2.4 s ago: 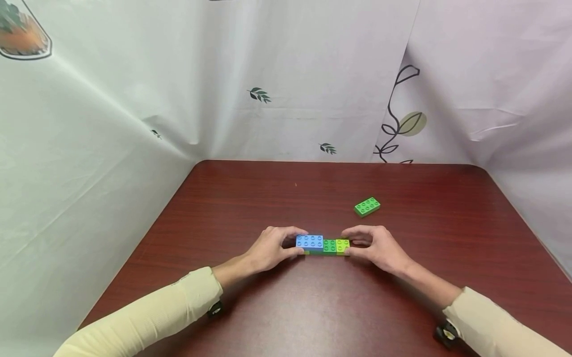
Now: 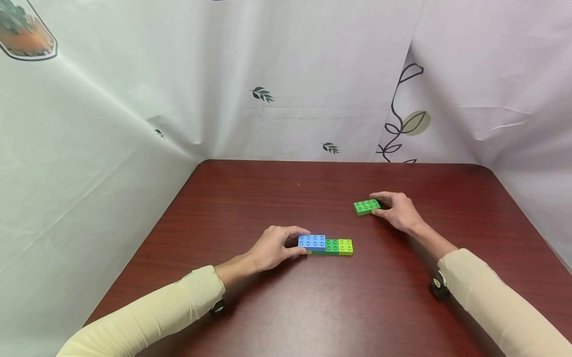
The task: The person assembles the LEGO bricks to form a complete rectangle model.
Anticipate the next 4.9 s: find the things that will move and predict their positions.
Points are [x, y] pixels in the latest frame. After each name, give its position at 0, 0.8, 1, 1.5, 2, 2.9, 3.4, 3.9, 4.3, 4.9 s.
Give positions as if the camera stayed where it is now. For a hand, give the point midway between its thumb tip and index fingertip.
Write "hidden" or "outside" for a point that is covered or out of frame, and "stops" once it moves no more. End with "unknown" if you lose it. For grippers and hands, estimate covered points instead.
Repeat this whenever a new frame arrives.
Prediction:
green 2x4 LEGO brick: [366, 206] [364, 205] [361, 210] [350, 223] [341, 237] [339, 242] stops
left hand: [305, 245] [305, 245] [305, 246] [305, 246] [305, 246] [305, 245] [320, 238] [331, 242] stops
right hand: [370, 205] [370, 206] [368, 210] [356, 226] [345, 241] [343, 248] stops

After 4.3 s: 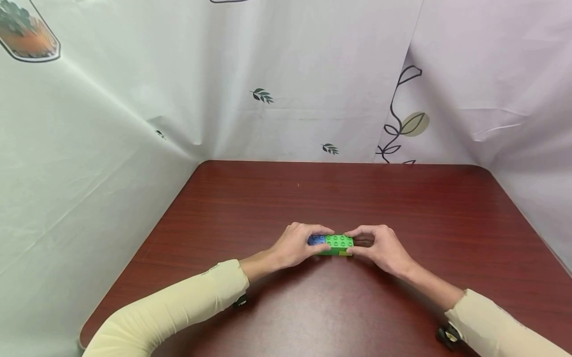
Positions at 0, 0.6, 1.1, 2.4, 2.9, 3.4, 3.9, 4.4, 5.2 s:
green 2x4 LEGO brick: [340, 242] [339, 242] [339, 242] [340, 242] [342, 242] [341, 242] [341, 242] [342, 240] [347, 220]
blue, green and lime LEGO assembly: [323, 242] [322, 242] [322, 242] [323, 243] [325, 245] [324, 245] [325, 245] [325, 244] [330, 224]
left hand: [330, 243] [330, 243] [330, 244] [326, 243] [311, 243] [309, 244] [308, 244] [306, 244] [308, 219]
right hand: [343, 248] [343, 248] [342, 247] [344, 246] [346, 246] [347, 246] [348, 247] [347, 245] [355, 222]

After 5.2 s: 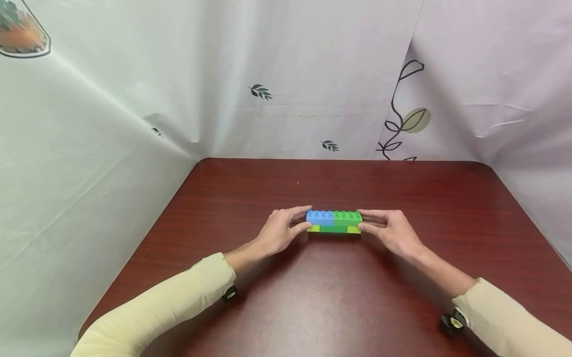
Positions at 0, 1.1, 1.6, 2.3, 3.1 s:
green 2x4 LEGO brick: [348, 218] [347, 210] [347, 208] stops
blue, green and lime LEGO assembly: [331, 223] [331, 214] stops
left hand: [309, 217] [310, 209] stops
right hand: [356, 220] [355, 212] [356, 210] stops

